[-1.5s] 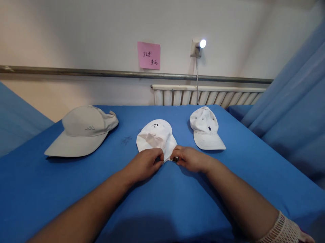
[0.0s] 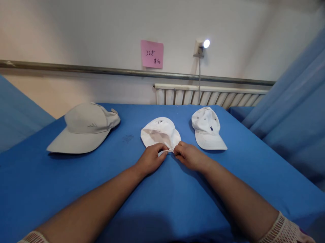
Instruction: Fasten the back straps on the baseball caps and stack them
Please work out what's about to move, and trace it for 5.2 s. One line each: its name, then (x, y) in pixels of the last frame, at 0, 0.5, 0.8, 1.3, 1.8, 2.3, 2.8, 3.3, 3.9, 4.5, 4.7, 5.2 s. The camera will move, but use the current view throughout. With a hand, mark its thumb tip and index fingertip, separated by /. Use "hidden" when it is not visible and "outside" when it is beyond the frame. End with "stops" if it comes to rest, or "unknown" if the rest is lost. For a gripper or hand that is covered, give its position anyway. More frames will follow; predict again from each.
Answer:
left hand: (167, 152)/(169, 154) (166, 148)/(166, 148) (167, 147)/(166, 150) (168, 148)/(168, 152) (170, 150)/(171, 153) (170, 151)/(170, 155) (171, 152)/(172, 155) (172, 155)/(172, 147) (172, 156)/(172, 151) (172, 156)/(171, 154) (171, 156)/(171, 154) (169, 153)/(168, 152)
right hand: (178, 156)/(175, 157) (183, 157)/(175, 156) (182, 157)/(176, 158) (180, 156)/(177, 156) (178, 145)/(178, 144) (175, 148)/(176, 147) (172, 152)/(174, 151) (174, 149)/(175, 149) (173, 152)/(173, 151) (172, 152)/(173, 153) (172, 153)/(174, 153) (177, 149)/(179, 150)

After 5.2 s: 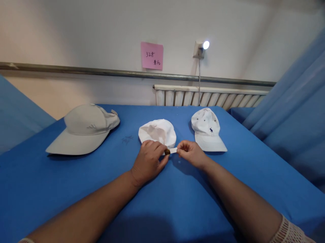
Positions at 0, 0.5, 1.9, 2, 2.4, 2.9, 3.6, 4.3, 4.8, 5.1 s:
right hand: (176, 151)/(179, 152) (180, 145)/(181, 141) (172, 152)/(167, 148) (171, 153)/(167, 148) (172, 153)/(168, 150) (172, 153)/(168, 151) (172, 154)/(168, 152) (172, 154)/(168, 153) stops

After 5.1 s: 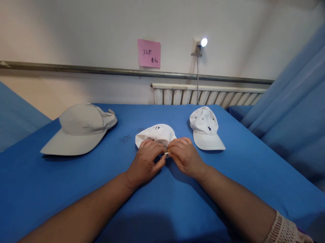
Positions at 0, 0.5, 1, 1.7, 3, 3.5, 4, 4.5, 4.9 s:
white CK baseball cap: (156, 134) (156, 134) (157, 134) (157, 135) (158, 139) (162, 135) (164, 139) (155, 134) (166, 145)
left hand: (165, 156)/(167, 154) (164, 155)/(168, 153) (165, 156)/(168, 155) (165, 155)/(167, 155) (158, 155)/(159, 149) (147, 142)/(147, 143) (149, 146)/(153, 139) (133, 136)/(131, 136) (158, 158)/(156, 160)
right hand: (170, 154)/(166, 155) (170, 153)/(167, 153) (170, 154)/(166, 154) (172, 153)/(170, 156) (175, 146)/(173, 141) (181, 140)/(182, 143) (176, 143)/(178, 148) (176, 143)/(178, 148) (177, 143)/(179, 142)

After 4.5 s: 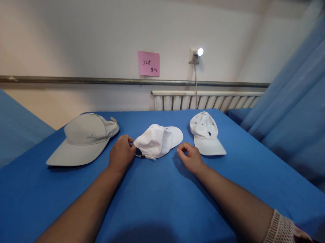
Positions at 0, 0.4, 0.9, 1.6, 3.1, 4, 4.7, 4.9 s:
white CK baseball cap: (157, 141) (169, 152) (169, 158) (163, 159) (155, 159) (159, 155) (166, 148) (166, 149)
left hand: (136, 144)/(134, 143) (161, 165)/(160, 167) (166, 159)/(167, 150) (152, 145)/(150, 145) (141, 146)/(143, 139) (139, 141)/(140, 129) (152, 152)/(150, 146) (149, 157)/(145, 164)
right hand: (179, 150)/(181, 154) (179, 149)/(181, 148) (175, 153)/(177, 156) (179, 151)/(179, 154) (183, 145)/(180, 141) (180, 153)/(181, 158) (181, 151)/(182, 146) (181, 149)/(181, 144)

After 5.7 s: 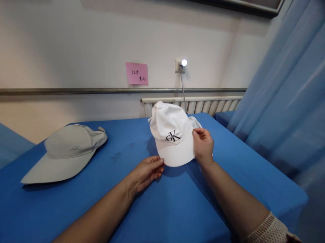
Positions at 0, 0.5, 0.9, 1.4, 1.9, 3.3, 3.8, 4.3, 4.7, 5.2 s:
white CK baseball cap: (172, 134) (195, 119) (195, 127) (194, 130) (193, 129) (191, 134) stops
left hand: (167, 159)/(164, 160) (185, 134)/(183, 136) (188, 142)/(185, 145) (188, 145)/(187, 148) (189, 146)/(187, 148) (56, 164)/(52, 165) (33, 183)/(23, 184) (59, 186)/(55, 179) (62, 187)/(60, 181) (74, 170)/(76, 167)
right hand: (194, 131)/(194, 130) (207, 131)/(209, 125) (207, 136)/(208, 131) (206, 137)/(206, 133) (204, 138)/(205, 135) (170, 164)/(165, 162) (171, 168)/(166, 167) stops

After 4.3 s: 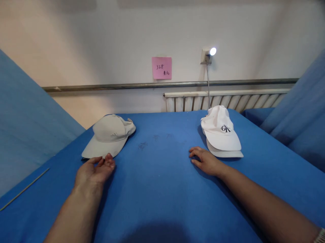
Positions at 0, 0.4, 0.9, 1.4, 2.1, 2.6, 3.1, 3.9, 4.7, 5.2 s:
beige baseball cap: (108, 136) (108, 136) (108, 134) (163, 129) (169, 135) (169, 136) (168, 135) (165, 134) (169, 139) (169, 139)
left hand: (104, 160)/(101, 155) (105, 161)/(104, 157) (113, 150)/(114, 148) (138, 134)/(134, 142) (156, 144)/(157, 140) (182, 167)/(186, 165) (180, 164)/(180, 167) (176, 161)/(176, 163) (180, 158)/(177, 161) (180, 158)/(179, 163)
right hand: (193, 161)/(189, 159) (193, 161)/(189, 159) (192, 161)/(188, 159) (194, 154)/(191, 146) (194, 157)/(193, 156) (191, 155)/(187, 151) (193, 152)/(189, 147) (187, 156)/(181, 151) (187, 160)/(185, 156) (187, 158)/(185, 154)

